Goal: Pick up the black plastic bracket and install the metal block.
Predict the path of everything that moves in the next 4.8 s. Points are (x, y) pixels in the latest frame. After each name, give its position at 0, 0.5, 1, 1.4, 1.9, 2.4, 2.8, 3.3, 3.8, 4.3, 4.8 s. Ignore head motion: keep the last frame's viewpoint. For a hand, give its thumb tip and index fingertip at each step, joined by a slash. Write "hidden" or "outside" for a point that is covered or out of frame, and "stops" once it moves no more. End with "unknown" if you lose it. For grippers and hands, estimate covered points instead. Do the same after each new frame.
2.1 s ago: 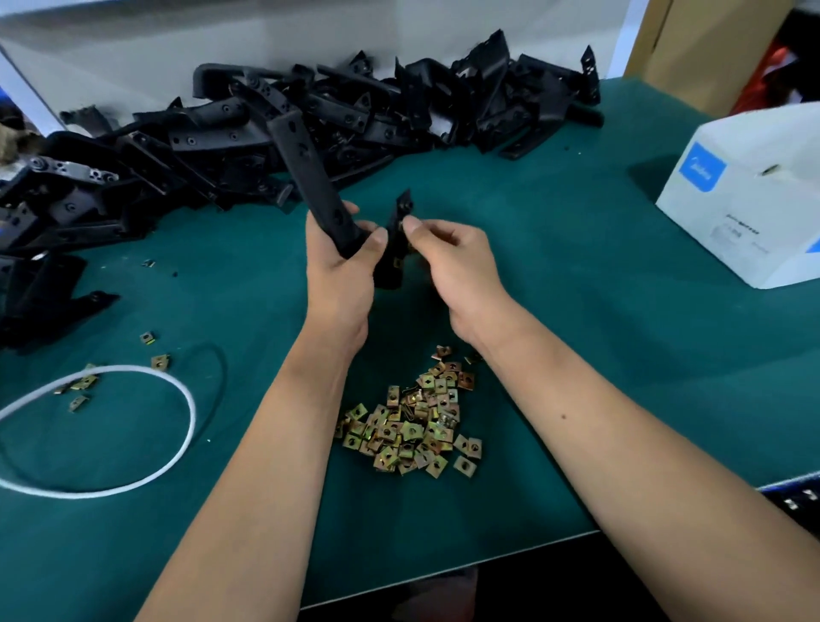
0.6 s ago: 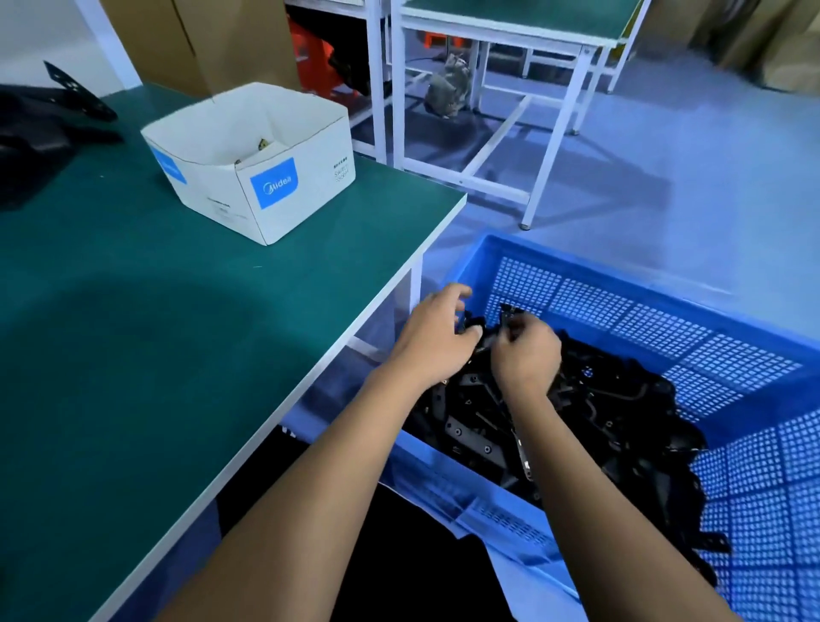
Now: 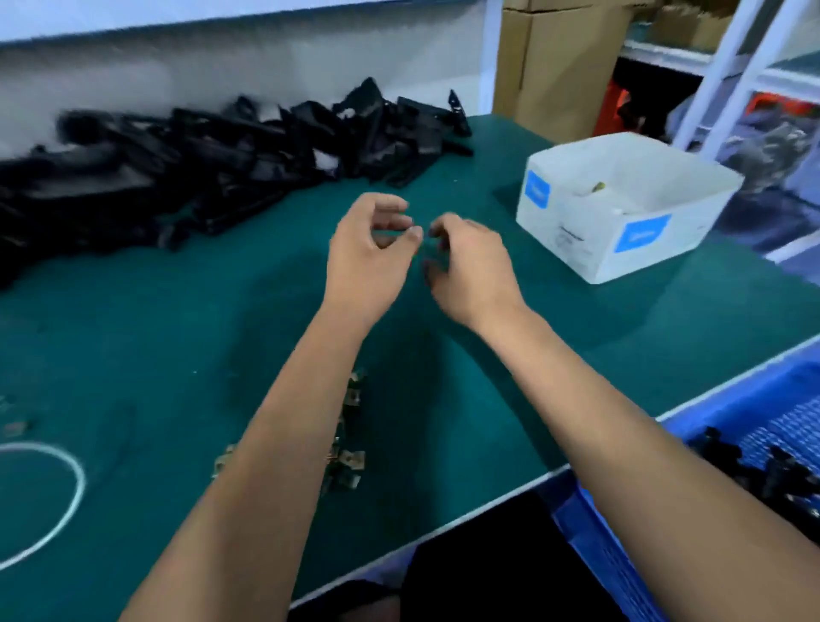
heap of black plastic brackets: (243, 156) (243, 156) (155, 155) (191, 166) (227, 169) (229, 183) stops
black plastic bracket: hidden hidden hidden hidden (273, 149) (255, 120) (170, 247) (143, 248) (214, 261) (220, 251) (223, 256)
brass metal clip: hidden hidden hidden hidden hidden hidden hidden (268, 430) (263, 334) (261, 298) (251, 294)
left hand: (411, 234)/(405, 212) (83, 243)/(26, 254) (124, 203)/(65, 187) (184, 197)/(161, 183) (257, 212)/(242, 193) (179, 228)/(204, 233) (135, 267)/(154, 279) (145, 275)/(135, 270) (199, 296)/(210, 287) (238, 293)/(245, 282) (258, 303)/(253, 288)
right hand: (427, 263)/(432, 238) (274, 248)/(283, 163) (211, 141)/(224, 104) (276, 152)/(273, 129) (266, 157)/(260, 151) (237, 127)/(235, 100) (228, 293)/(226, 261) (257, 436)/(262, 417) (257, 322)/(263, 323) (268, 293)/(263, 291) (275, 293)/(272, 291)

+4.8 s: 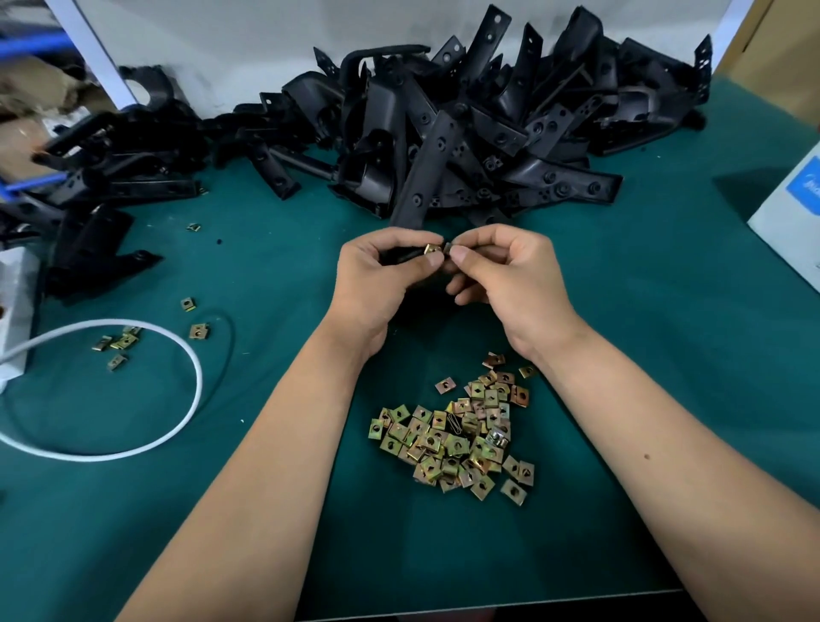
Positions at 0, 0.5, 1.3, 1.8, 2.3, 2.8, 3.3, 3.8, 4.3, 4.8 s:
black plastic bracket: (415, 203) (404, 194) (403, 197) (408, 202) (413, 205) (421, 205) (315, 176) (353, 188) (385, 197) (402, 199)
brass metal clip: (432, 250) (446, 245) (448, 244) (453, 248) (454, 254) (454, 246) (368, 212) (393, 234) hidden hidden
brass metal clip: hidden hidden hidden hidden hidden hidden (424, 278) (435, 259) (448, 237) (451, 238)
left hand: (436, 261)/(437, 245) (420, 240)/(422, 215) (424, 243)/(426, 224) (433, 243)/(435, 222) (439, 253)/(442, 226) (448, 251)/(453, 226) (364, 222)/(355, 195) (388, 238)/(376, 191) (413, 249)/(410, 215) (426, 255)/(425, 225)
right hand: (456, 254)/(455, 252) (453, 253)/(451, 245) (455, 254)/(455, 245) (457, 257)/(466, 242) (457, 262)/(485, 237) (456, 258)/(486, 235) (437, 271)/(429, 249) (435, 279)/(435, 279) (459, 247)/(447, 234) (455, 252)/(453, 242)

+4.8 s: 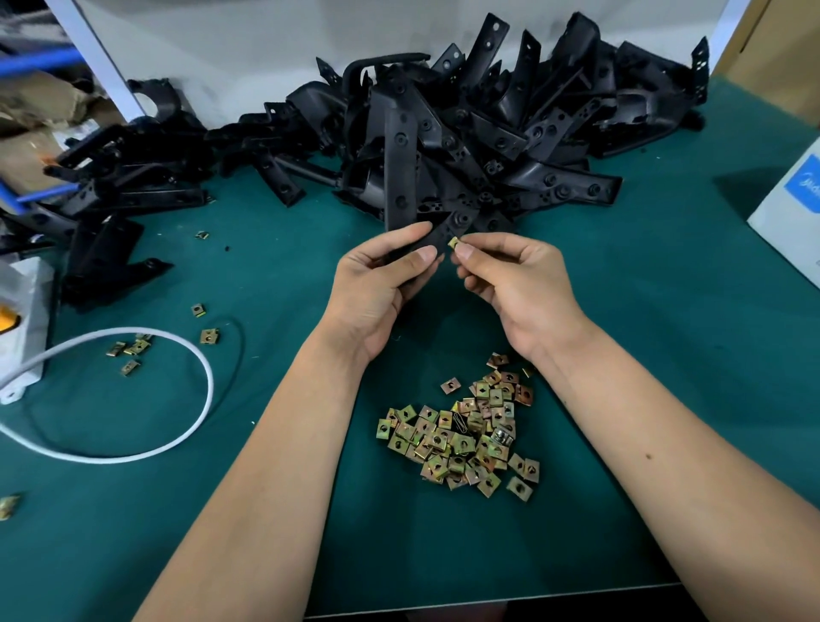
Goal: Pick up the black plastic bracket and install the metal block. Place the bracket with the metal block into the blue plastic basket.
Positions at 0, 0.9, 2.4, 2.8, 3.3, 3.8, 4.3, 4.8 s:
black plastic bracket: (405, 205) (411, 211) (464, 216) outside outside hidden hidden hidden
brass metal clip: hidden hidden (431, 261) outside hidden hidden hidden hidden
brass metal clip: (454, 242) (461, 245) (475, 260) outside hidden hidden hidden hidden
left hand: (429, 259)/(428, 230) (440, 262)/(436, 235) (413, 205)/(451, 246) outside outside outside (544, 208)/(557, 209) (418, 224)/(427, 231)
right hand: (458, 256)/(456, 246) (461, 259)/(469, 246) (475, 274)/(476, 244) outside outside outside (548, 235)/(561, 220) (478, 219)/(473, 219)

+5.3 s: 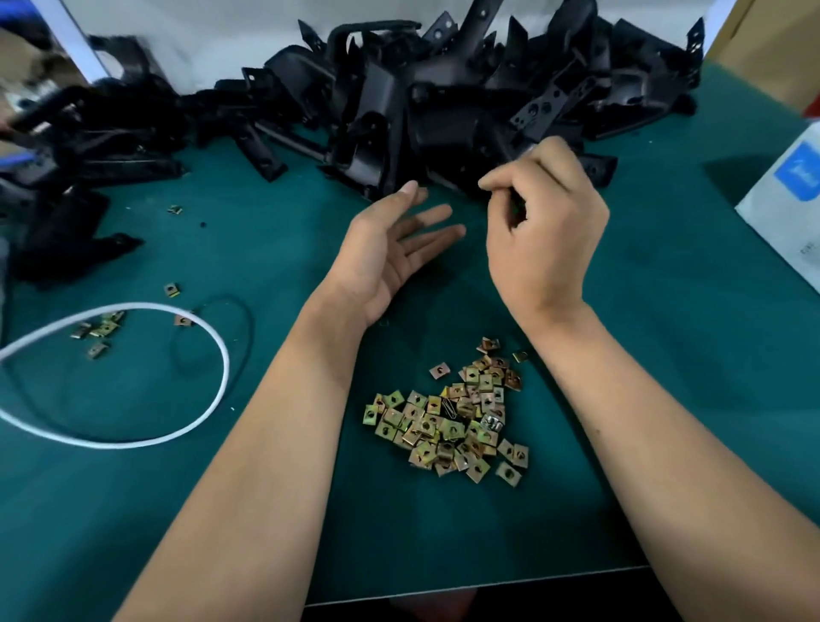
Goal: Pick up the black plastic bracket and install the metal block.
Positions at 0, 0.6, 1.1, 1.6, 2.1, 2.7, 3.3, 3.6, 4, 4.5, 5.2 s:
black plastic bracket: (493, 147) (443, 164) (243, 147) (356, 169) (386, 205) (404, 218) (419, 218) (423, 217) (428, 215) (426, 219) (420, 221)
black plastic bracket: hidden hidden (206, 141) (244, 158) (325, 216) stops
brass metal clip: (439, 371) (439, 371) (439, 371) (435, 363) (447, 297) (459, 228) (453, 226) (454, 222) (458, 218) (448, 227) (442, 224)
left hand: (411, 187)/(426, 198) (400, 176)/(398, 201) (203, 174)/(245, 180) (360, 174)/(348, 185) (416, 259)/(407, 218) (433, 265)/(406, 180) (454, 266)/(407, 171) (455, 260)/(409, 167) stops
right hand: (526, 183)/(500, 185) (479, 197)/(492, 175) (417, 283)/(425, 278) (425, 369)/(429, 355) (426, 301)/(430, 295) (459, 241)/(450, 218) (461, 224)/(456, 228) (458, 223)/(455, 226) (463, 220)/(459, 224) (452, 230)/(452, 232) (475, 328)/(473, 314)

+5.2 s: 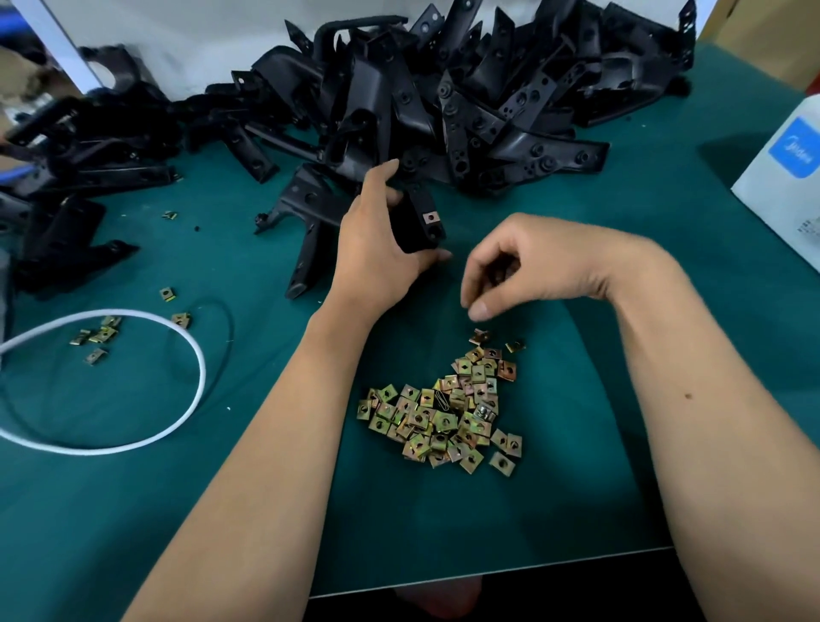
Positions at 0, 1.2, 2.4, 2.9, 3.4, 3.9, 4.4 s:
black plastic bracket: (410, 215) (392, 197) (373, 209) (376, 205) (385, 208) (398, 200) (397, 198)
brass metal clip: (432, 218) (413, 205) hidden hidden hidden hidden hidden
brass metal clip: (479, 336) hidden (449, 238) (451, 241) (466, 213) (455, 211) (452, 212)
left hand: (450, 254)/(395, 165) (434, 213)/(378, 163) (444, 239)/(442, 236) (443, 245)/(434, 251) (414, 230)/(421, 184) (438, 233)/(429, 193) (438, 231)/(429, 194)
right hand: (467, 320)/(464, 306) (461, 257)/(452, 261) (454, 240)/(448, 231) (455, 238)/(444, 224) (477, 213)/(460, 206) (464, 216)/(459, 206) (461, 219)/(457, 211)

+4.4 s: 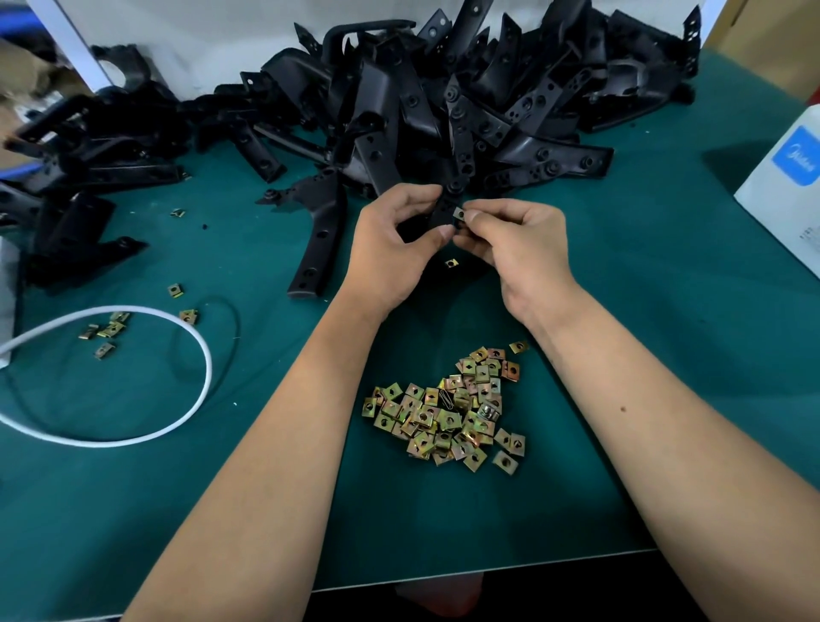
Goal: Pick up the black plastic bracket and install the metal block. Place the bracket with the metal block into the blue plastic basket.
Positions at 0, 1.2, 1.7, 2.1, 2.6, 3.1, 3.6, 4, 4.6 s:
black plastic bracket: (404, 199) (404, 196) (412, 195) (531, 191) outside outside hidden hidden hidden
black plastic bracket: (323, 218) (323, 218) (323, 218) (323, 218) (323, 218) (323, 218) (323, 218) (323, 218) (368, 224)
brass metal clip: (459, 214) (462, 215) (460, 216) (589, 198) hidden hidden hidden hidden hidden
left hand: (443, 232)/(436, 195) (453, 234)/(442, 194) (455, 243)/(447, 202) (563, 201)/(557, 149) outside outside outside (412, 179)/(426, 177) (336, 258)/(347, 229)
right hand: (467, 221)/(463, 212) (469, 225)/(478, 213) (467, 223)/(486, 206) (596, 151)/(543, 164) outside outside outside (484, 281)/(495, 270) (424, 263)/(428, 257)

